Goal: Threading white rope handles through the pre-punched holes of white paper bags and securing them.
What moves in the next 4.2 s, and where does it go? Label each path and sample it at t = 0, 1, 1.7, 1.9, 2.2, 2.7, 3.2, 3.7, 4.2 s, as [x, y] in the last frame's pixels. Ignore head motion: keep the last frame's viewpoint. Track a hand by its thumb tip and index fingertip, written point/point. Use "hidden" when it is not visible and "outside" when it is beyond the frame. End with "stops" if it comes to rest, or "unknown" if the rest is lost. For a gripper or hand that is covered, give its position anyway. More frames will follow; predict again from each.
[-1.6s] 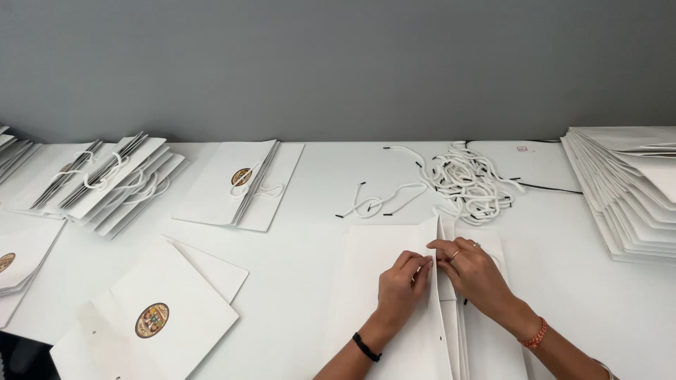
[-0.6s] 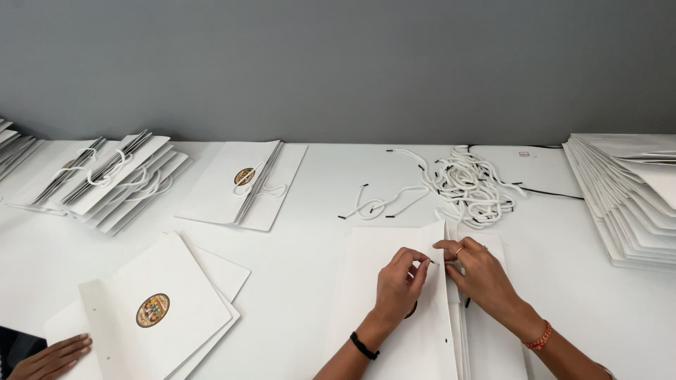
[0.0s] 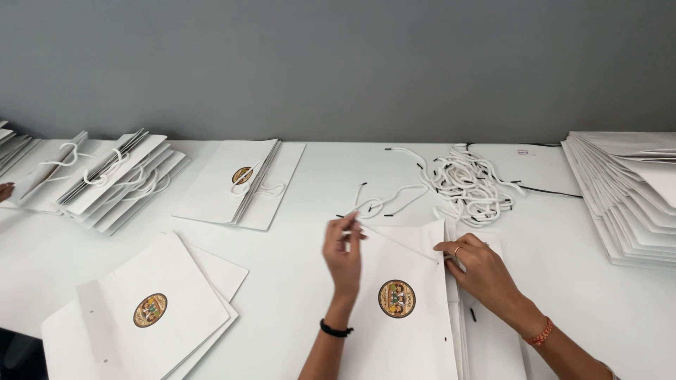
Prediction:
white rope handle: [397, 243] [387, 267] [385, 266] [383, 268] [385, 269] [389, 270] [392, 273] [384, 275] [382, 269]
left hand: [359, 225]/[358, 212] [432, 333]/[438, 328] [447, 333]/[442, 327] [449, 337]/[452, 324] [448, 336]/[453, 330] [442, 333]/[446, 325] [442, 337]/[452, 323] [457, 296]/[427, 268] [456, 310]/[425, 260]
right hand: [448, 263]/[437, 248] [450, 289]/[445, 268] [451, 288]/[445, 267] [452, 288]/[443, 267] [453, 292]/[452, 275] [454, 336]/[461, 334] [474, 339]/[485, 329] [468, 243]/[461, 226] [488, 242]/[460, 224]

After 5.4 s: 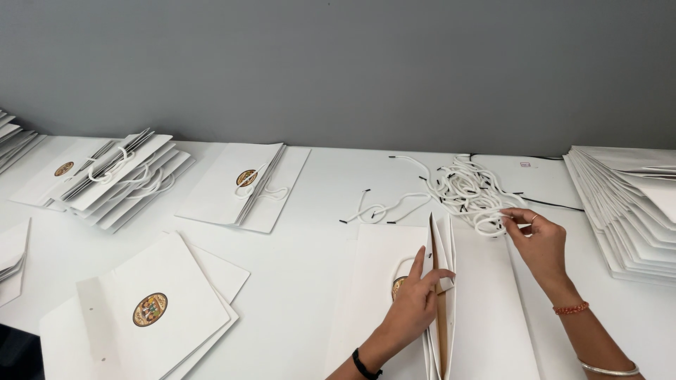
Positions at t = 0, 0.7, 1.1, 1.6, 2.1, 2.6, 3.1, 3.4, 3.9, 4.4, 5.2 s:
white rope handle: [488, 222] [524, 260] [493, 301] [490, 287] [490, 273] [493, 269] [497, 273] [498, 275] [468, 280] [476, 259] [451, 294]
left hand: [430, 292]/[451, 276] [440, 283]/[428, 274] [419, 269]/[420, 255] [418, 291]/[423, 293] [425, 309]/[420, 300] [423, 319]/[420, 306] [424, 319]/[423, 307] [422, 310]/[415, 305] [421, 287]/[410, 298] [416, 267]/[416, 250] [413, 261]/[421, 258]
right hand: [505, 222]/[503, 212] [546, 238]/[545, 235] [490, 308]/[472, 283] outside/[491, 363] [473, 314]/[465, 300] [452, 304]/[453, 301] [441, 315]/[442, 310] [439, 326]/[419, 285] [449, 300]/[441, 282] [533, 215]/[534, 207] [449, 258]/[441, 248]

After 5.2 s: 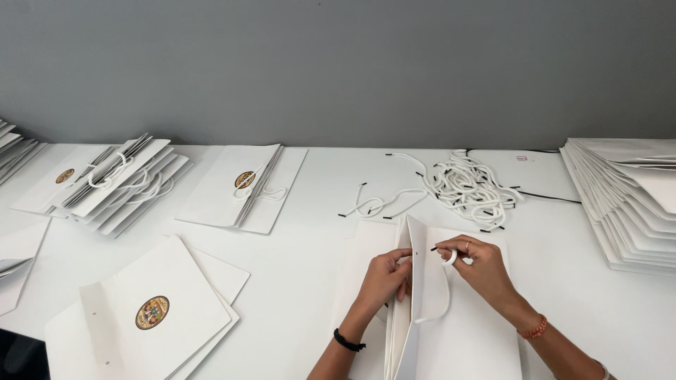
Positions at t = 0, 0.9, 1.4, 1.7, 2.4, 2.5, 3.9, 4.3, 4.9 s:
white paper bag with logo: [384, 302] [384, 301] [383, 303] [382, 303] [379, 303] [379, 303] [400, 298] stops
white rope handle: [393, 308] [393, 308] [393, 308] [393, 308] [393, 308] [393, 308] [393, 308] [394, 312] [404, 299]
white rope handle: [449, 290] [455, 300] [450, 300] [437, 301] [432, 305] [432, 305] [467, 305] [473, 301] [461, 294]
left hand: [409, 258]/[418, 255] [413, 258]/[417, 263] [418, 266]/[421, 273] [422, 271]/[423, 277] [421, 275]/[420, 282] [421, 275]/[420, 283] [419, 283]/[416, 232] [422, 287]/[425, 251] [425, 292]/[433, 282]
right hand: [446, 254]/[438, 245] [433, 267]/[415, 248] [435, 259]/[428, 253] [441, 257]/[437, 260] [446, 259]/[435, 262] [446, 259]/[436, 263] [443, 278]/[423, 259] [463, 282]/[451, 281] [466, 298]/[460, 283]

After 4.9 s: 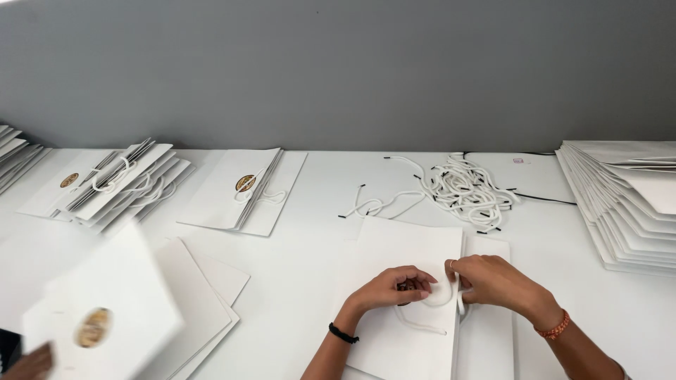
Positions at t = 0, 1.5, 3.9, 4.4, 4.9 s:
white paper bag with logo: [401, 300] [413, 292] hidden [653, 151] [653, 151]
white rope handle: [399, 310] [399, 310] hidden [674, 119] [674, 119]
white rope handle: [461, 296] [466, 255] hidden hidden hidden
left hand: [425, 294]/[433, 284] [403, 252]/[408, 247] [402, 268]/[421, 244] [418, 264]/[423, 265] [470, 314]/[435, 263]
right hand: [466, 299]/[460, 285] [462, 254]/[457, 218] unknown

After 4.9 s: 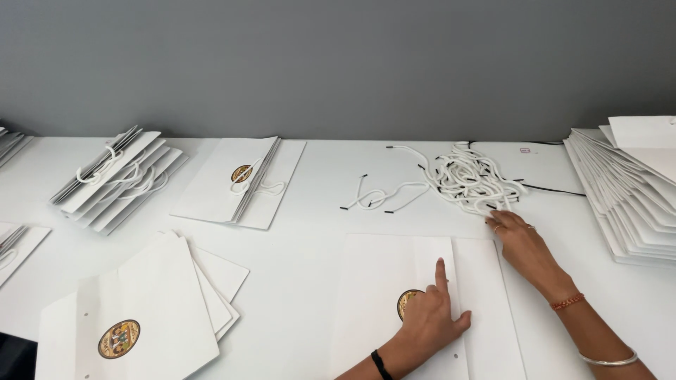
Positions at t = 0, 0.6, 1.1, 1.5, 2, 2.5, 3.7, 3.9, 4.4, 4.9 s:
white paper bag with logo: [399, 310] [393, 311] [395, 311] [395, 312] [398, 313] [394, 313] [398, 297] [394, 294] stops
white rope handle: hidden [484, 221] [469, 228] [466, 232] [463, 236] [379, 247] [372, 257] [373, 258] [372, 260] [380, 259]
left hand: [467, 316]/[433, 264] [433, 288]/[430, 269] [432, 285]/[432, 268] [440, 286]/[434, 274] [431, 269]/[426, 271] [306, 218]/[310, 218] [429, 290]/[420, 288] [440, 306]/[429, 301] [440, 316]/[426, 303] [430, 303]/[427, 295]
right hand: [512, 236]/[490, 220] [505, 225]/[504, 221] [446, 273]/[445, 269] [443, 272]/[444, 268] [445, 275]/[441, 265] [448, 273]/[444, 263] [444, 280]/[434, 273] [443, 277]/[438, 269] [448, 313]/[454, 315] [456, 316]/[475, 308]

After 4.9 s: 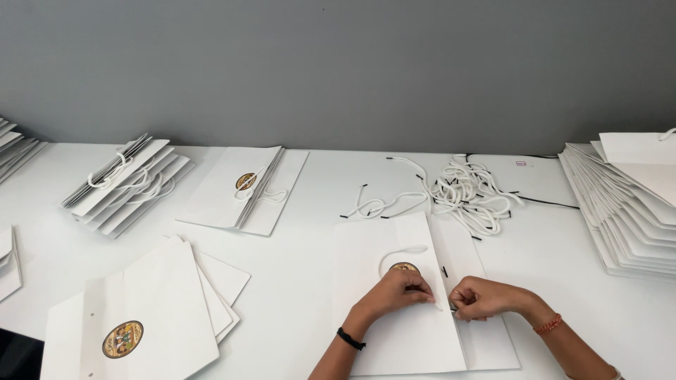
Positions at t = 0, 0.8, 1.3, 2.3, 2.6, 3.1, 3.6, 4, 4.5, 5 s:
white paper bag with logo: [395, 296] [389, 293] [383, 288] [392, 277] [394, 273] [395, 276] [393, 276] [394, 275] [393, 276] [388, 287]
white rope handle: [382, 262] [396, 269] [392, 260] hidden hidden hidden hidden hidden hidden hidden
white rope handle: hidden hidden [497, 207] [459, 256] [467, 258] [466, 258] [469, 262] [470, 261] [469, 263] [454, 271]
left hand: [431, 305]/[428, 298] [453, 290]/[424, 271] [431, 285]/[408, 265] [426, 280]/[428, 275] [428, 286]/[427, 285] [429, 295]/[428, 292] [420, 294]/[415, 292] [429, 292]/[423, 283] [427, 296]/[423, 294] [412, 260]/[409, 246]
right hand: [457, 319]/[476, 311] [453, 272]/[456, 271] [520, 226]/[512, 211] [477, 260]/[472, 254] [444, 283]/[441, 280] [440, 286]/[439, 282] [435, 301]/[419, 267] [435, 294]/[427, 270] [436, 292]/[431, 273] [469, 266]/[457, 244]

